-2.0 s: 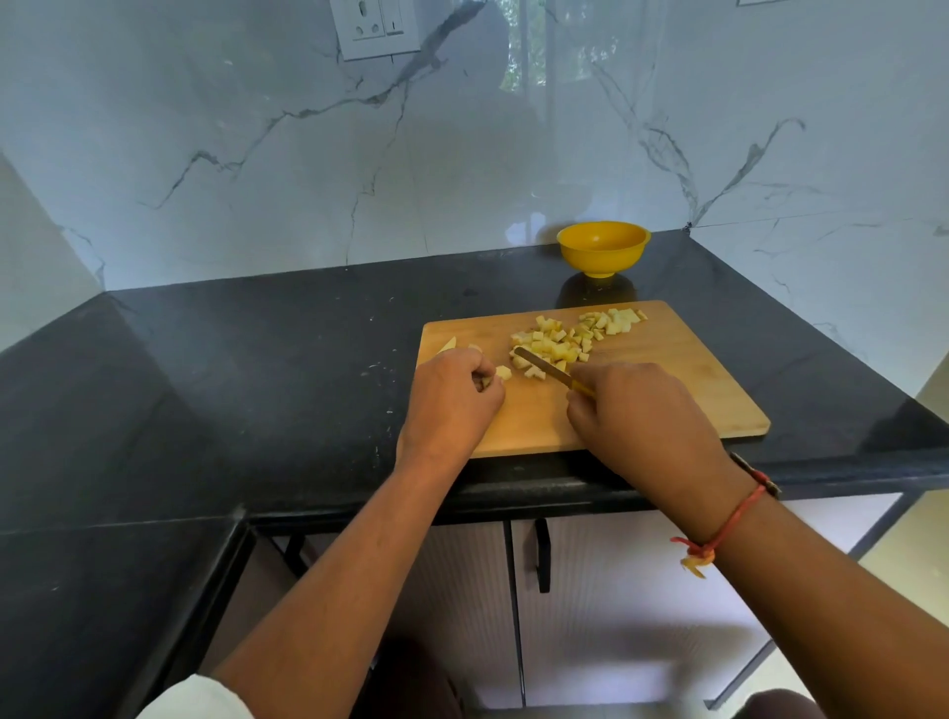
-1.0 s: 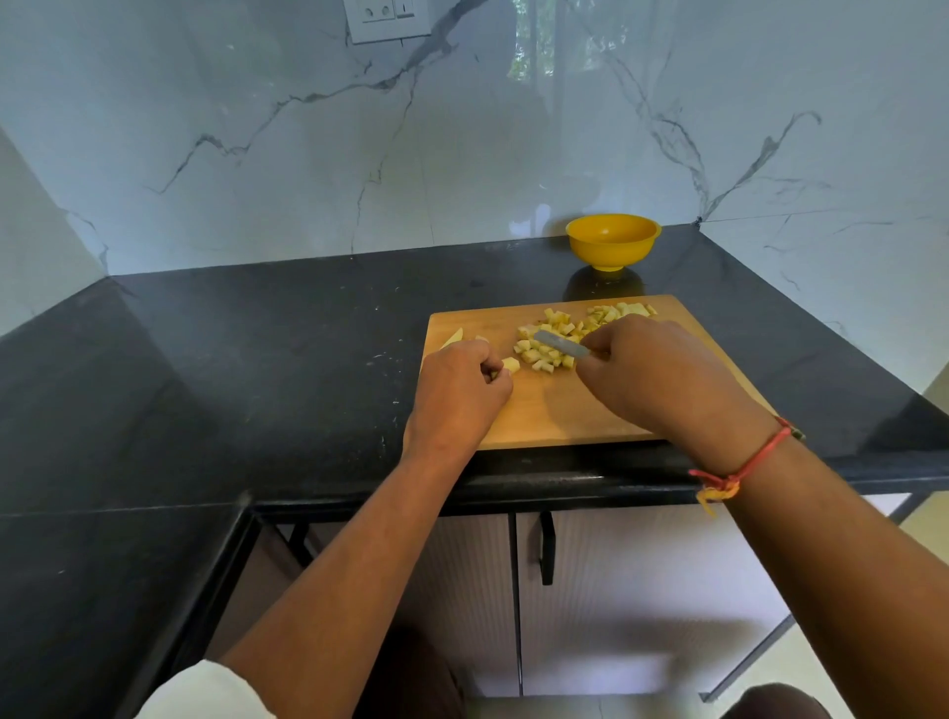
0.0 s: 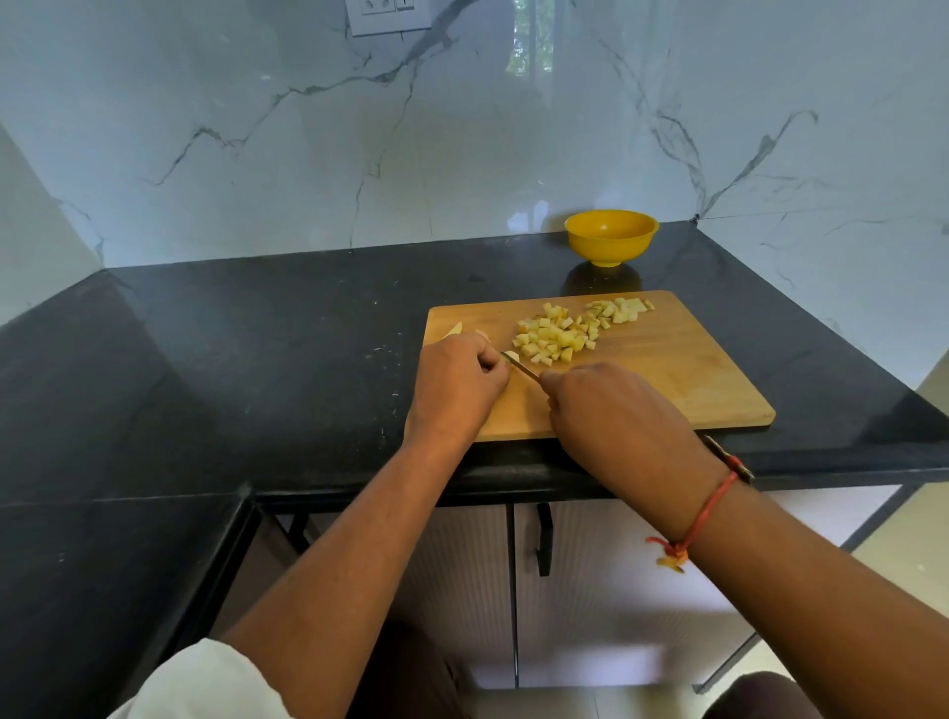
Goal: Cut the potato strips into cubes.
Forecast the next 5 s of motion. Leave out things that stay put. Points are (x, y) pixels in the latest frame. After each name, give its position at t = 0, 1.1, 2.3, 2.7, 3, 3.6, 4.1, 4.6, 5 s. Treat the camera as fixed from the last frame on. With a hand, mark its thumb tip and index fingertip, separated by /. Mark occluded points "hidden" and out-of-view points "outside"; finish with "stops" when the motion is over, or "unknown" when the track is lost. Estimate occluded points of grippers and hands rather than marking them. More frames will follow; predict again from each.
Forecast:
right hand: (549, 392)/(534, 379) (532, 368)/(520, 370) (536, 379)/(523, 371) (543, 393)/(522, 363) (569, 380)/(544, 350) (553, 363)/(537, 343) (532, 367)/(519, 348) (522, 372)/(514, 365) (528, 383)/(516, 370)

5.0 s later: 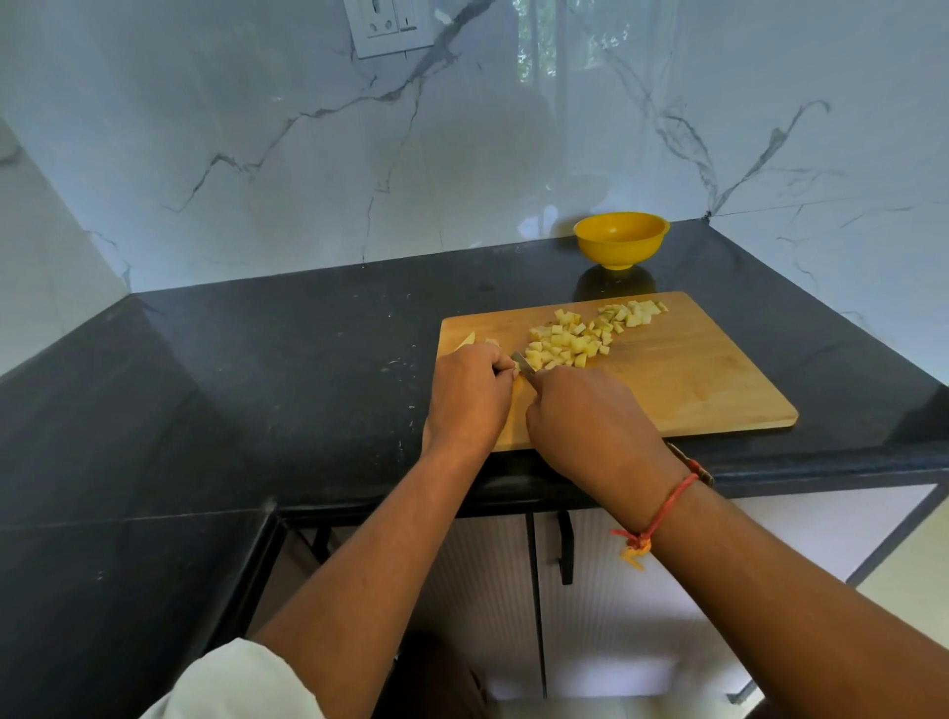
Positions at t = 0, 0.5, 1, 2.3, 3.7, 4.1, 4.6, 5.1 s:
small kitchen knife: (528, 371) (536, 382) (558, 327) (564, 330) (548, 334) (566, 328) (557, 366) (549, 369)
potato strip: (466, 341) (466, 341) (466, 341) hidden (481, 321) (528, 368) stops
left hand: (511, 363)/(516, 367) (504, 358)/(514, 369) (537, 365)/(525, 358) (539, 332)/(539, 313) (474, 331)/(478, 320) (520, 355)/(530, 356) (528, 368)/(528, 370) (529, 368)/(528, 373)
right hand: (543, 391)/(530, 378) (573, 400)/(539, 376) (580, 344)/(564, 317) (578, 344)/(568, 320) (567, 350)/(559, 325) (581, 343)/(570, 318) (573, 369)/(554, 345) (564, 395)/(549, 365)

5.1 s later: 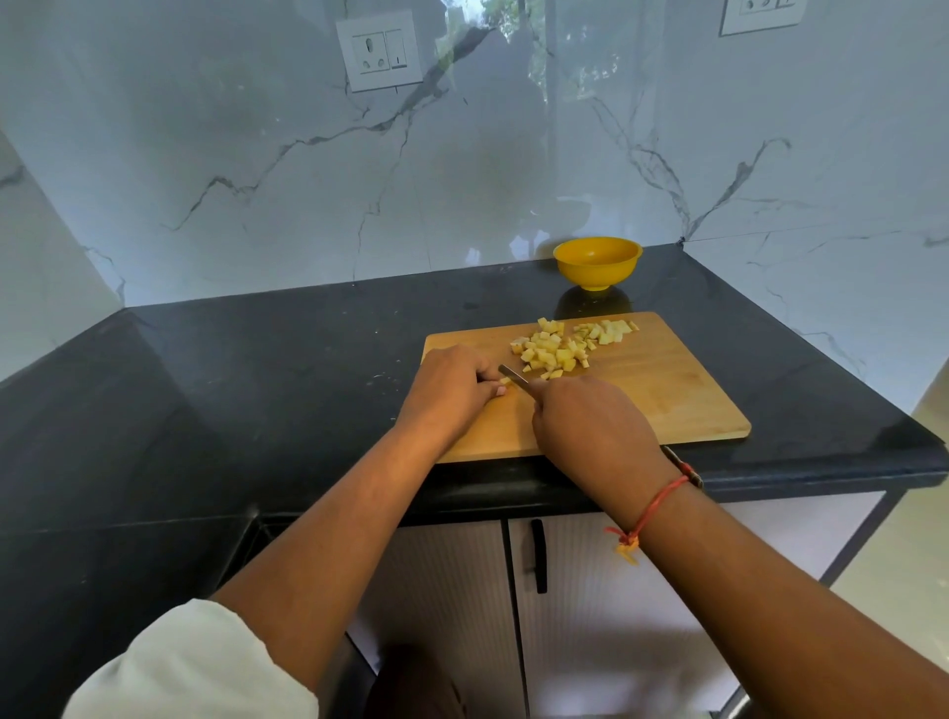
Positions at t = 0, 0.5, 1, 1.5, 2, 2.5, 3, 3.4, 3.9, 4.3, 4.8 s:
small kitchen knife: (523, 383) (543, 386) (525, 390) (534, 396) (518, 385) (513, 390) (538, 386) (522, 383) stops
left hand: (505, 382)/(505, 387) (506, 380)/(502, 381) (498, 378)/(504, 382) (499, 377)/(499, 374) (495, 382)/(500, 379) (492, 382)/(497, 385) (494, 380)/(494, 375) (497, 377)/(490, 372) (505, 388)/(496, 374) (480, 376)/(488, 365) (491, 372)/(491, 375)
right hand: (537, 407)/(524, 380) (566, 404)/(539, 366) (540, 396)/(522, 373) (565, 414)/(535, 372) (534, 389)/(516, 369) (544, 425)/(514, 382) (559, 385)/(538, 366) (540, 385)/(519, 369) (535, 385)/(518, 366) (539, 384)/(524, 368) (529, 387)/(510, 362)

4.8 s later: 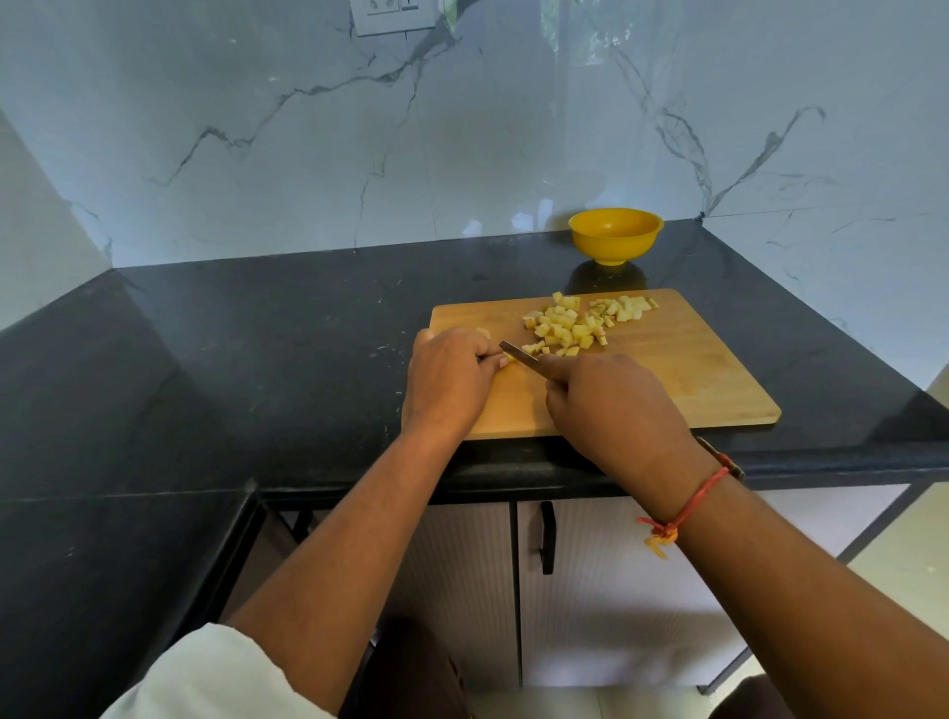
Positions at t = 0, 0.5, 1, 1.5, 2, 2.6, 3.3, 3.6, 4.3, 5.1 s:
left hand: (504, 347)/(504, 350) (505, 348)/(506, 352) (496, 349)/(493, 338) (505, 352)/(491, 338) (510, 356)/(498, 342) (508, 353)/(502, 342) (504, 352)/(502, 347) (504, 351)/(502, 347) (505, 351)/(503, 349) (523, 354)/(507, 344)
right hand: (547, 363)/(526, 337) (560, 395)/(529, 356) (565, 367)/(543, 351) (563, 362)/(560, 373) (555, 358)/(541, 349) (550, 360)/(532, 340) (539, 380)/(524, 361) (548, 385)/(531, 369) (579, 379)/(545, 334) (561, 374)/(537, 337)

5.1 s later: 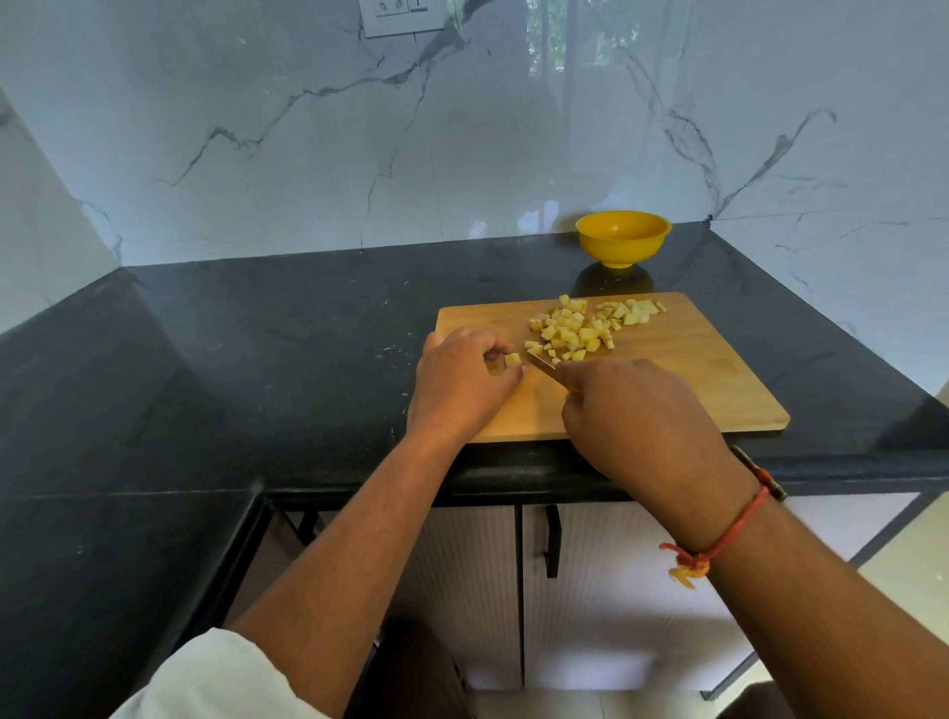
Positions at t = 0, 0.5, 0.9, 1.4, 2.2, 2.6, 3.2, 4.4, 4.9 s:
small kitchen knife: (553, 372) (554, 372) (556, 368) (544, 367) (542, 372) (565, 359) (524, 366) (592, 358) (603, 319)
left hand: (529, 356)/(513, 346) (512, 353)/(512, 342) (513, 353)/(516, 347) (521, 355)/(518, 349) (523, 354)/(520, 360) (527, 354)/(525, 354) (498, 352)/(502, 355) (544, 356)/(534, 349) (565, 349)/(541, 323)
right hand: (568, 378)/(544, 340) (567, 376)/(548, 345) (570, 374)/(552, 341) (566, 380)/(543, 334) (563, 404)/(539, 354) (597, 395)/(563, 331) (553, 395)/(523, 345) (620, 355)/(597, 344) (617, 331)/(613, 302)

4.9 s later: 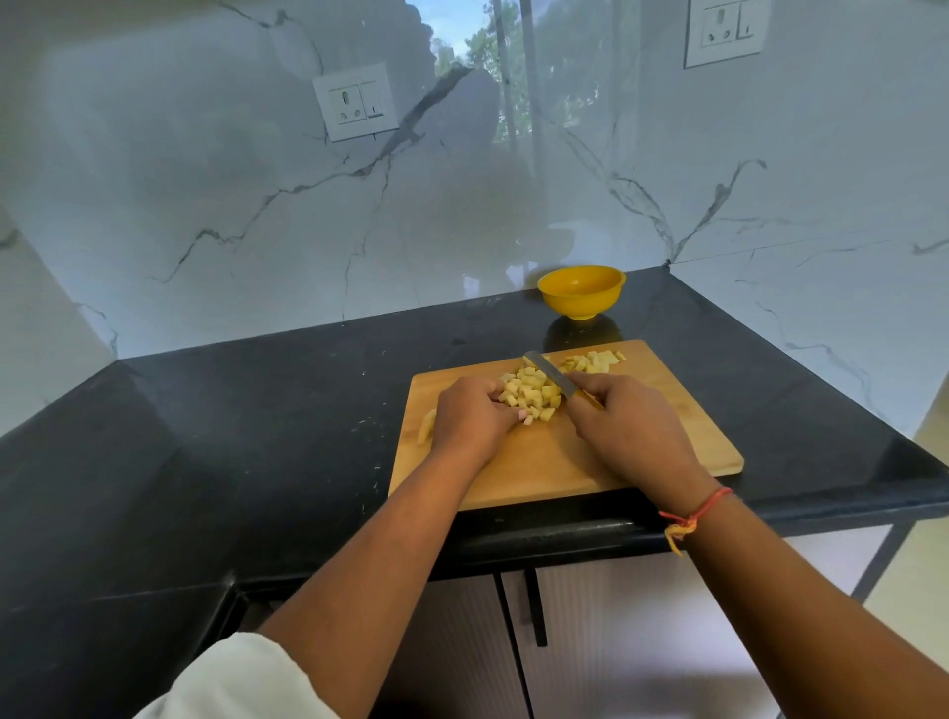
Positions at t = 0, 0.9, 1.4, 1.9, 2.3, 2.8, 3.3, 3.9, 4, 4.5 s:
small kitchen knife: (558, 378) (508, 396) (512, 396) (513, 396) (517, 415) (509, 422) (513, 431) (501, 419) stops
potato strip: hidden (434, 411) (435, 413) (463, 397) (498, 419) (494, 423) stops
left hand: (528, 409)/(505, 385) (461, 420)/(438, 399) (451, 423)/(434, 398) (465, 401)/(466, 389) (497, 421)/(498, 417) (493, 422)/(496, 420) (493, 417)/(497, 418) (488, 419)/(490, 412) stops
right hand: (571, 389)/(567, 360) (531, 412)/(521, 382) (532, 413)/(524, 386) (531, 410)/(523, 382) (534, 428)/(518, 389) (517, 436)/(504, 400) (543, 459)/(515, 406) (520, 433)/(500, 393) (518, 436)/(498, 394) (536, 459)/(508, 416)

